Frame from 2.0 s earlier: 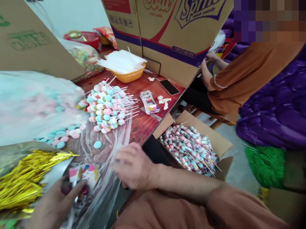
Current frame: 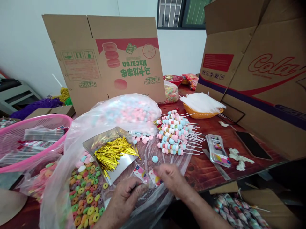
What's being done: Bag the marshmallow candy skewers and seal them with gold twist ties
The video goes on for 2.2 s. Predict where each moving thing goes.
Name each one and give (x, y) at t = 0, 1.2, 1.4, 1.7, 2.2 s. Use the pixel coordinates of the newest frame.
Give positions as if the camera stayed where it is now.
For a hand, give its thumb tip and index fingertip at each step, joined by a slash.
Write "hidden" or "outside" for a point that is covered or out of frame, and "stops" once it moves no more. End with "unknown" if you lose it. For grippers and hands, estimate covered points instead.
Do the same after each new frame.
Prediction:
pastel marshmallow skewer: hidden (158, 146) (155, 163) (156, 175) (165, 174)
printed clear candy bag: (148, 180) (132, 193) (131, 193) (131, 194) (132, 192)
left hand: (143, 185)/(141, 193) (122, 199)/(127, 192) (117, 196)/(124, 185) (115, 195)/(124, 185) (120, 197)/(128, 187)
right hand: (160, 161)/(165, 174) (158, 165)/(163, 172) (177, 174)/(172, 170) (183, 179)/(174, 175) (192, 177)/(182, 172)

